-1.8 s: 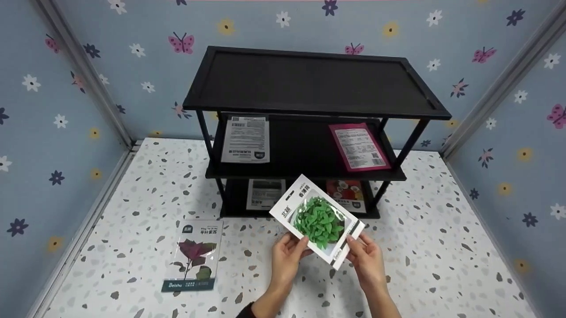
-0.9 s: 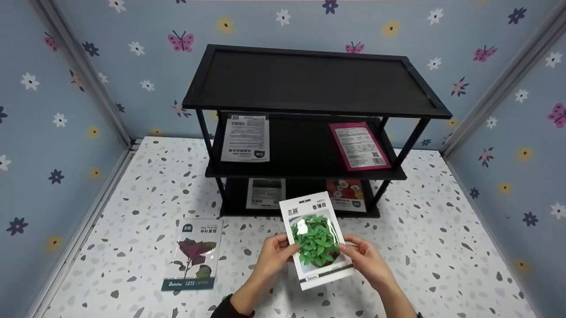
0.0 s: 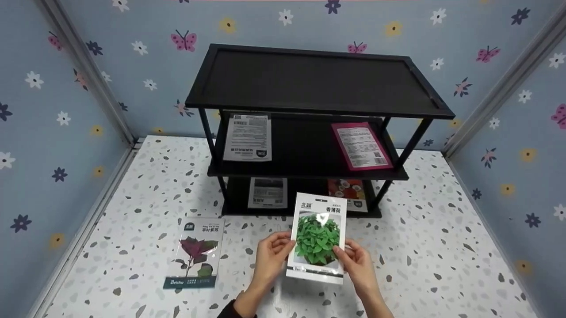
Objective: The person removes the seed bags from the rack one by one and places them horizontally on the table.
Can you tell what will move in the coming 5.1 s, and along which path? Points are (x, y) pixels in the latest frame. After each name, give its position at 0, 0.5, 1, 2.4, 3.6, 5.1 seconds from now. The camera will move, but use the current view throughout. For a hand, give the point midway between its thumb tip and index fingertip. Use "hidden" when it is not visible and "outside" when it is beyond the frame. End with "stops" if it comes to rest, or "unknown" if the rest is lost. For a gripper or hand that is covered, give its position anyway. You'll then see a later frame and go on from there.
white seed bag with green mint picture: (317, 238) (291, 243) (263, 247) (245, 252) stops
seed bag with yellow sunflower picture: (249, 137) (249, 137) (249, 137) (249, 137) (250, 137) (272, 135)
left hand: (287, 234) (264, 240) (238, 244) (234, 220) (239, 140) (244, 143)
right hand: (328, 239) (323, 246) (324, 247) (285, 187) (273, 134) (291, 141)

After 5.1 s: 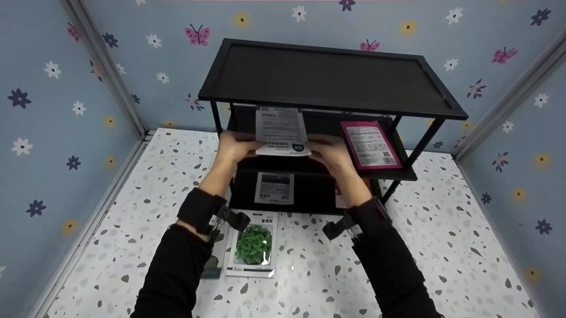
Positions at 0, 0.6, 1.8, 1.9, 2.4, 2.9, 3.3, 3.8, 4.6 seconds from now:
seed bag with yellow sunflower picture: (281, 131) (301, 151) (319, 197) (321, 198) (330, 209) (332, 211) (332, 213) (337, 209) (331, 215)
left hand: (253, 137) (272, 163) (289, 216) (292, 217) (304, 225) (305, 233) (305, 236) (297, 217) (292, 216)
right hand: (300, 137) (321, 165) (336, 215) (337, 213) (336, 212) (337, 220) (339, 221) (342, 221) (337, 226)

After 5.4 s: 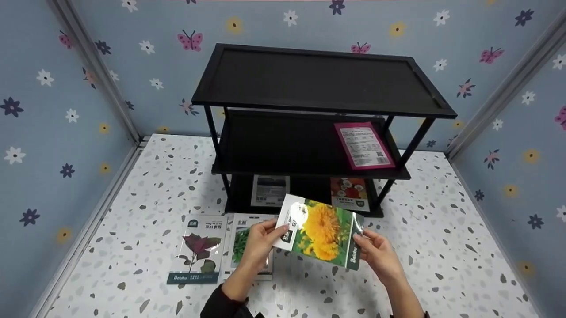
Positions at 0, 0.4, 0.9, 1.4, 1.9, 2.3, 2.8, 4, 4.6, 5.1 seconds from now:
seed bag with yellow sunflower picture: (319, 231) (320, 218) (316, 211) (312, 216) (313, 233) (314, 232) (307, 232) (299, 246) (299, 246) (303, 248)
left hand: (280, 218) (285, 218) (301, 223) (294, 221) (292, 229) (289, 227) (284, 228) (276, 244) (275, 246) (281, 230)
right hand: (345, 228) (346, 225) (341, 225) (340, 228) (335, 231) (334, 231) (325, 235) (313, 245) (314, 245) (327, 236)

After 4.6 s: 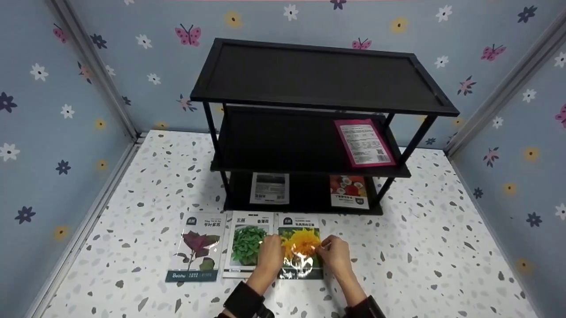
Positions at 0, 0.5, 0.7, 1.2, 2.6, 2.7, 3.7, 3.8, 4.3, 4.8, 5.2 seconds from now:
pink seed bag with hollyhock picture: (364, 143) (364, 143) (364, 143) (364, 143) (362, 142) (362, 141) (355, 147) (355, 145) (351, 151) (344, 172) (336, 189)
left hand: (274, 244) (280, 228) (288, 219) (320, 187) (346, 140) (346, 140) (328, 144) (329, 144) (325, 154) (316, 178) (310, 197)
right hand: (313, 243) (327, 234) (334, 228) (353, 195) (367, 141) (368, 141) (364, 143) (363, 142) (362, 148) (358, 172) (351, 190)

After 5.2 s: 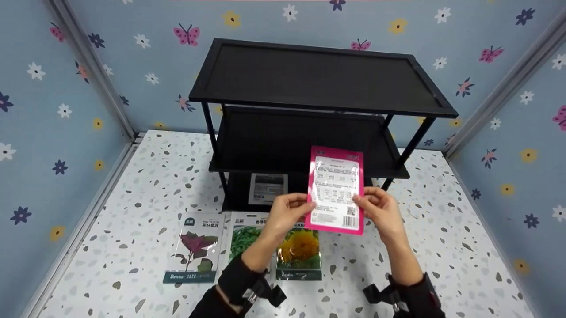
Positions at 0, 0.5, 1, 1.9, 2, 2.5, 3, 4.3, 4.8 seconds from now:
pink seed bag with hollyhock picture: (335, 190) (331, 208) (322, 212) (334, 209) (336, 207) (335, 209) (333, 210) (338, 224) (348, 238)
left hand: (309, 198) (303, 216) (296, 220) (312, 228) (313, 229) (317, 231) (323, 231) (304, 219) (317, 239)
right hand: (350, 191) (345, 210) (336, 215) (330, 215) (330, 217) (336, 222) (338, 225) (353, 223) (363, 226)

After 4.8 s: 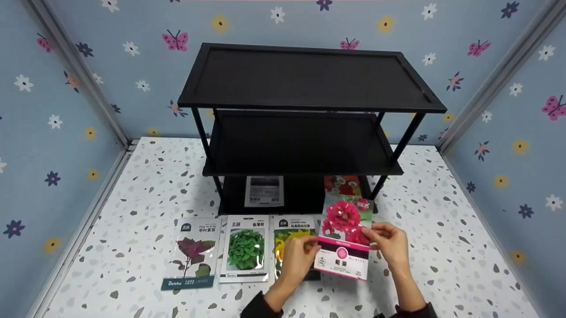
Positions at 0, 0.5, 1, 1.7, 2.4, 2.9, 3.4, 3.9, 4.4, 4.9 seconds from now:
pink seed bag with hollyhock picture: (345, 237) (350, 247) (349, 249) stops
left hand: (313, 239) (321, 254) (320, 255) (321, 256) (322, 255) (323, 223) unknown
right hand: (360, 224) (361, 232) (359, 235) (356, 236) (358, 233) (353, 209) (349, 191) (348, 189) stops

